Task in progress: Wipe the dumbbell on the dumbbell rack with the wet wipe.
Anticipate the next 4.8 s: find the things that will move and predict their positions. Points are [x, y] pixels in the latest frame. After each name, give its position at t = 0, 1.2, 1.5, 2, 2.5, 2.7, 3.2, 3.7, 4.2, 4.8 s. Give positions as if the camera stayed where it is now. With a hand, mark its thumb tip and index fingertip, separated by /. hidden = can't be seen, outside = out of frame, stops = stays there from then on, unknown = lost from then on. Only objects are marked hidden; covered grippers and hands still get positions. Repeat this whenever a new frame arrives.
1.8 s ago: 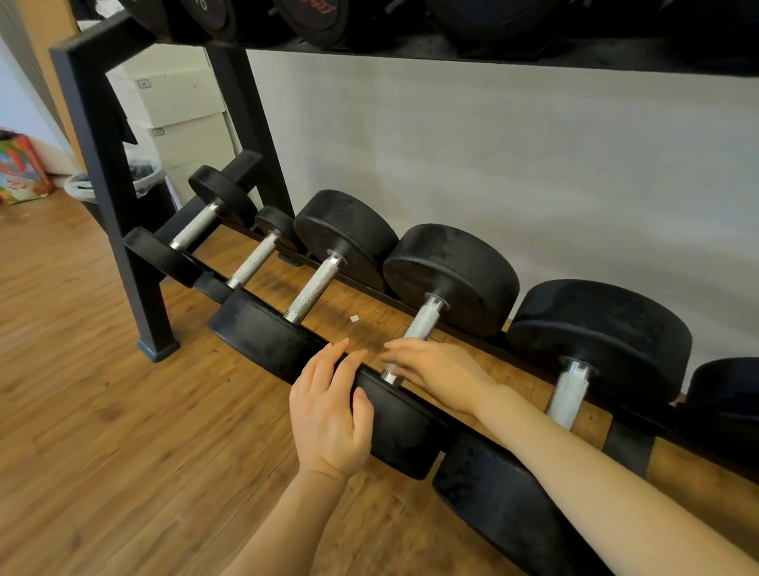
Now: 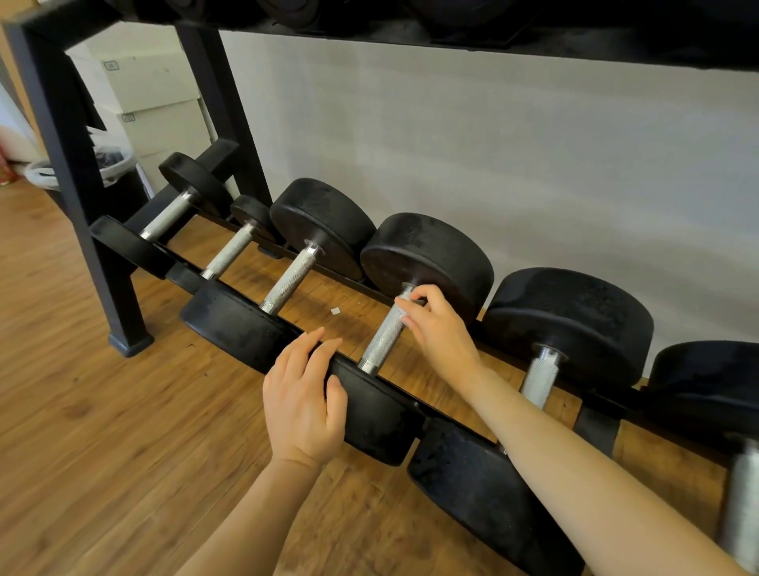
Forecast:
white wet wipe: [401, 312] hidden hidden [308, 296] [304, 280] [302, 274] [299, 262] [300, 254] [293, 263] [302, 252]
left hand: [331, 371]/[336, 343] [331, 373]/[336, 346] [322, 375]/[322, 338] [225, 316]/[226, 292] [247, 281]/[250, 270] [240, 276]/[249, 269] [246, 289]/[247, 282] [241, 287]/[243, 289] stops
right hand: [393, 309]/[400, 301] [392, 352]/[366, 333] [380, 337]/[363, 315] [305, 295]/[295, 279] [290, 276]/[287, 260] [288, 273]/[286, 262] [295, 269]/[293, 251] [303, 271]/[299, 252] [296, 276]/[290, 258] [308, 274]/[303, 248]

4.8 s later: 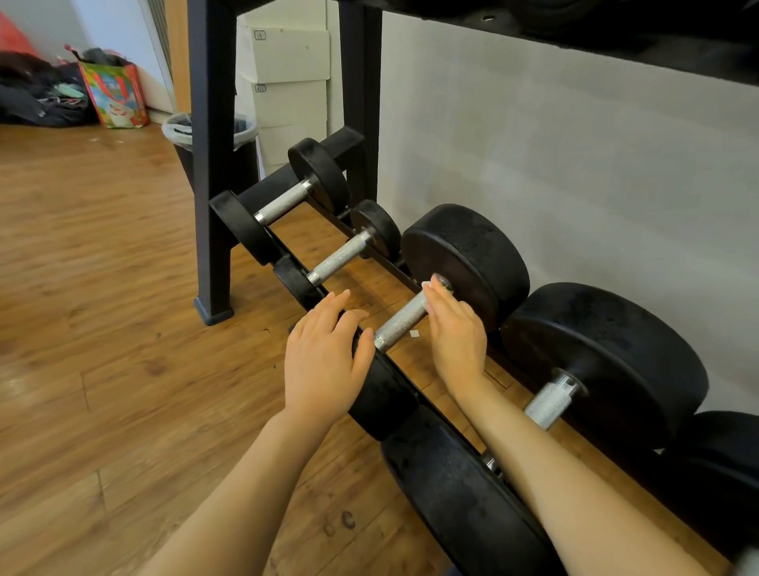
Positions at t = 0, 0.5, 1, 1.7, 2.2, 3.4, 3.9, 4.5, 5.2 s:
white wet wipe: [427, 286] [416, 294] [413, 293] hidden hidden hidden hidden hidden hidden
right hand: [428, 313]/[430, 282] [421, 322]/[417, 292] [416, 328]/[407, 298] [427, 322]/[416, 290] [416, 312]/[406, 292] [401, 332]/[393, 307] [391, 345]/[375, 313] [394, 352]/[370, 325] [393, 344]/[377, 320]

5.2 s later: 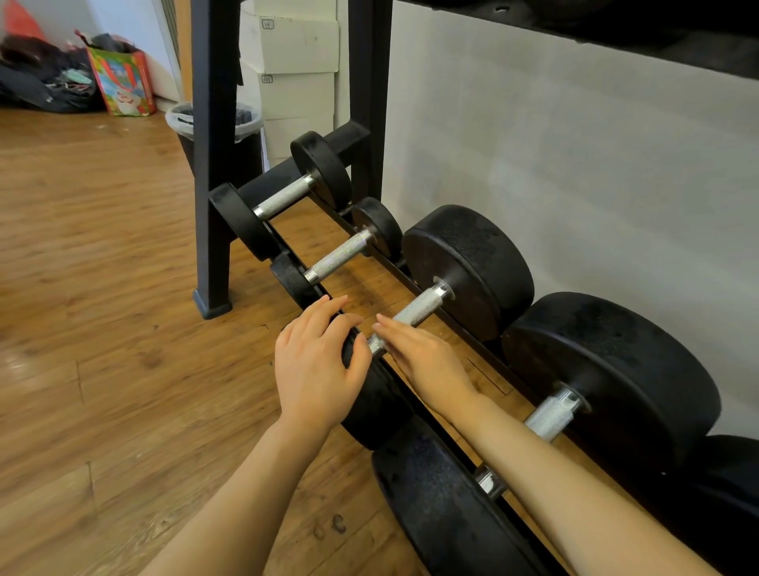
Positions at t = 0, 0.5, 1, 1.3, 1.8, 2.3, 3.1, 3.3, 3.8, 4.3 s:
white wet wipe: hidden [375, 338] [379, 343] [389, 338] [424, 321] [404, 336] [381, 353] [381, 348] [398, 323] [331, 102]
left hand: [358, 332]/[359, 321] [359, 332]/[360, 321] [358, 332]/[359, 322] [358, 332]/[359, 322] [357, 333]/[358, 323] [357, 333]/[358, 323] [358, 332]/[359, 322] [357, 333]/[359, 323] [315, 297]/[318, 276] outside/[123, 4]
right hand: [389, 348]/[374, 323] [378, 360]/[371, 342] [383, 354]/[376, 333] [390, 348]/[385, 323] [424, 321]/[425, 306] [403, 339]/[400, 325] [386, 359]/[376, 339] [387, 355]/[377, 336] [400, 329]/[389, 311] [331, 94]/[328, 95]

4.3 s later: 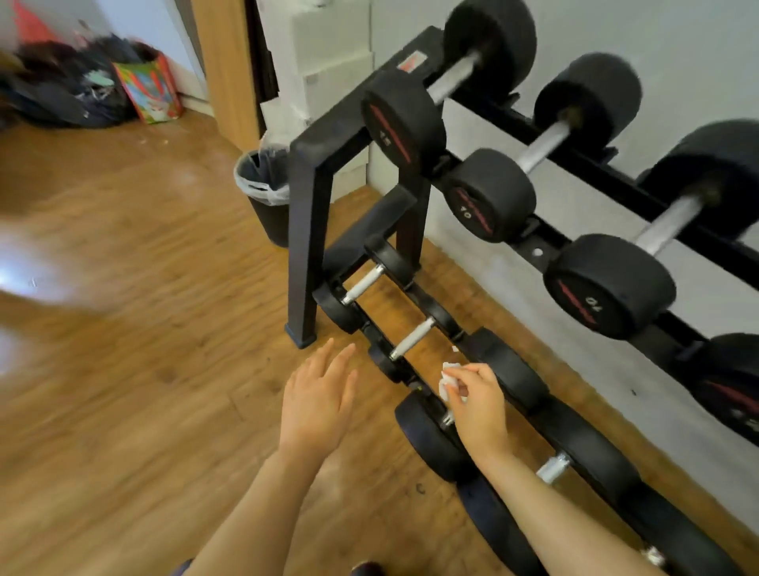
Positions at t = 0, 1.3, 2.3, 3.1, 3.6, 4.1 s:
white wet wipe: [449, 380] [438, 278] [423, 327] [427, 324] stops
left hand: [353, 369]/[347, 346] [381, 201]/[386, 207] [386, 267]/[397, 255] stops
right hand: [450, 379]/[445, 366] [433, 281]/[440, 272] [419, 331]/[427, 327] [422, 324]/[431, 321] [425, 325]/[438, 325] [425, 326]/[439, 326]

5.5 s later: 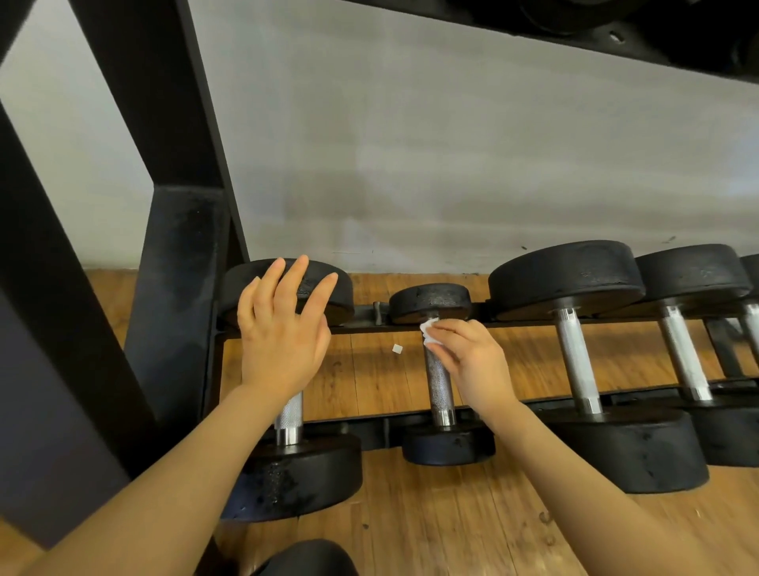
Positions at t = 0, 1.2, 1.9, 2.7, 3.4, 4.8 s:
white wet wipe: [429, 331] [420, 340] [423, 363] [427, 363] [441, 364] [443, 380]
right hand: [431, 345]/[429, 328] [423, 350]/[417, 334] [422, 368]/[416, 354] [430, 372]/[419, 355] [446, 379]/[438, 360] [451, 390]/[445, 379]

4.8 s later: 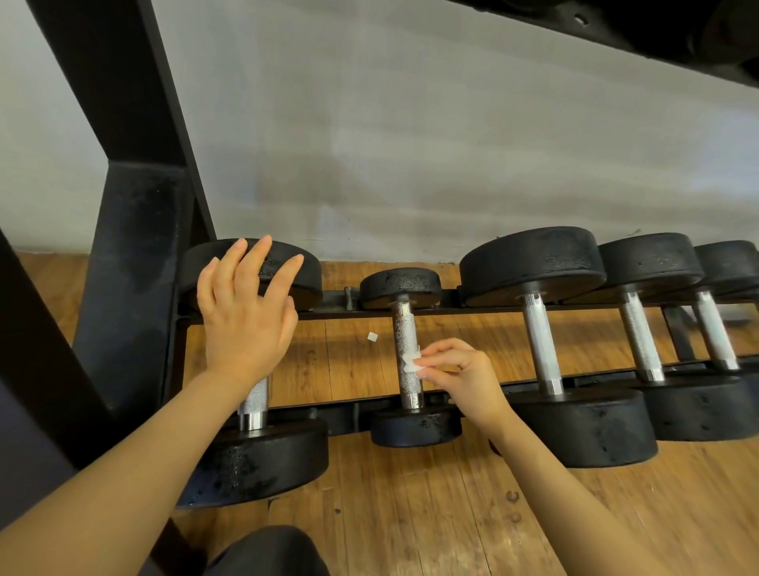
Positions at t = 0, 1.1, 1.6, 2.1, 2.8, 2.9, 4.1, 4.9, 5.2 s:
white wet wipe: [412, 363] [417, 390] [415, 378] [410, 386] [399, 395] [402, 398] [396, 404] [402, 375] [399, 389]
right hand: [419, 374]/[414, 362] [423, 399]/[420, 388] [417, 387]/[413, 375] [411, 396]/[403, 387] [405, 400]/[395, 394] [405, 404]/[395, 397] [398, 403]/[391, 404] [405, 387]/[399, 378] [398, 395]/[391, 390]

